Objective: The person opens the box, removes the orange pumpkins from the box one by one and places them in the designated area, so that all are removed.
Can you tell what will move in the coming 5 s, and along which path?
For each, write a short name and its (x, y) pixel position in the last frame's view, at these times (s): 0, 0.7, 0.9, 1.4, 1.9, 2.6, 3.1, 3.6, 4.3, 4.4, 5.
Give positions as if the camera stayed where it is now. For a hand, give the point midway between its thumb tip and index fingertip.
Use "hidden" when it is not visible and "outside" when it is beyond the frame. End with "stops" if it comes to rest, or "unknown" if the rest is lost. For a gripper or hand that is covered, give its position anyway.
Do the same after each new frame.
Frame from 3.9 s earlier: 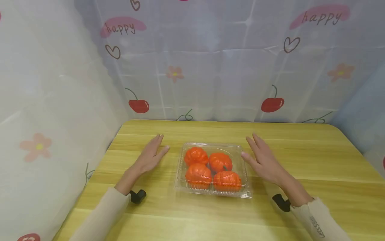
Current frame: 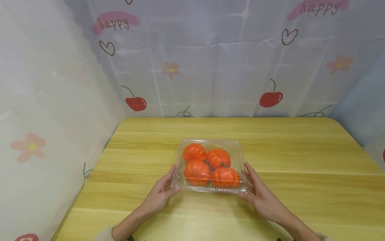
left hand: (179, 174) (179, 175) (178, 176) (178, 175) (178, 175) (181, 173) (187, 169) stops
right hand: (242, 176) (242, 176) (242, 176) (244, 175) (242, 176) (242, 175) (231, 165) (220, 167) (221, 174) stops

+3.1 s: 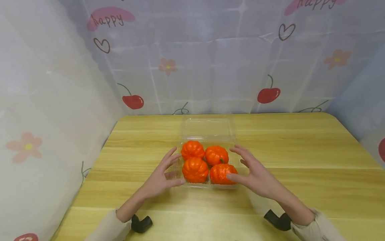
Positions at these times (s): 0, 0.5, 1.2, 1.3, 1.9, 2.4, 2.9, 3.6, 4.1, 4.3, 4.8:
small orange pumpkin: (224, 174) (224, 174) (223, 174) (223, 174) (223, 173) (223, 172) (220, 169) (226, 168) (234, 168) (238, 167) (245, 166)
right hand: (229, 162) (218, 164) (219, 171) (219, 171) (220, 170) (221, 169) (221, 167) (228, 167) (238, 166) (241, 165) (249, 168)

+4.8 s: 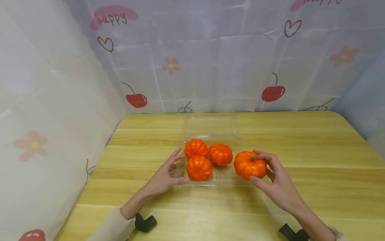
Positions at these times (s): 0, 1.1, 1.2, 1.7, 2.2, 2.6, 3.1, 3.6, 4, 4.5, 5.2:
small orange pumpkin: (250, 165) (267, 148) stops
right hand: (253, 167) (268, 146) (269, 145) (270, 147) (270, 146) (270, 146) (272, 150) (254, 154) (235, 157) (221, 150) (220, 151)

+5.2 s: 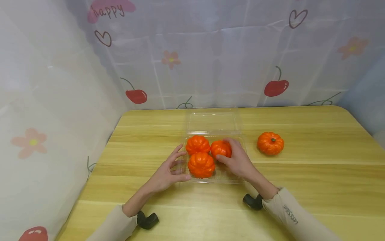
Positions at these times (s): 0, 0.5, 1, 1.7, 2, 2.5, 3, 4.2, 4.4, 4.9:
small orange pumpkin: (221, 150) (221, 151) (221, 150) (222, 146) (223, 145) (225, 144) (237, 145) (253, 149) (253, 150) (260, 152)
right hand: (222, 147) (222, 148) (222, 148) (223, 145) (223, 143) (226, 142) (237, 145) (254, 145) (254, 148) (262, 150)

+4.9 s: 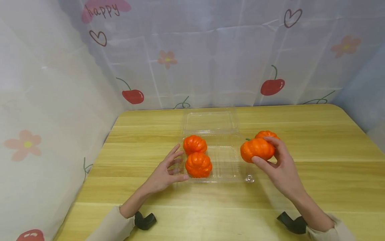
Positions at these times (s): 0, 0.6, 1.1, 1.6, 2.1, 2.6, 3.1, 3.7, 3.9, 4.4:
small orange pumpkin: (257, 151) (269, 153) (278, 153) (292, 155) (300, 153) (300, 149) (299, 146) (295, 146) stops
right hand: (259, 148) (269, 147) (281, 149) (296, 153) (299, 152) (302, 149) (303, 143) (298, 144) (296, 145) (295, 147)

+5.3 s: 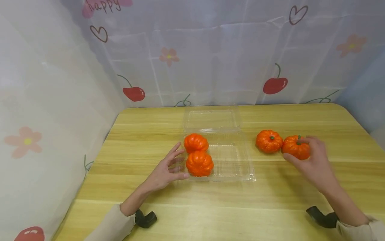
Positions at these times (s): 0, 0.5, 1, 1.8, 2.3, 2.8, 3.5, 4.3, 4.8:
small orange pumpkin: (200, 163) (200, 163) (200, 163) (200, 163) (200, 164) (200, 164) (201, 163) (204, 158) (209, 153)
right hand: (293, 147) (252, 156) (224, 159) (203, 161) (204, 160) (203, 161) (206, 159) (208, 156) (215, 152)

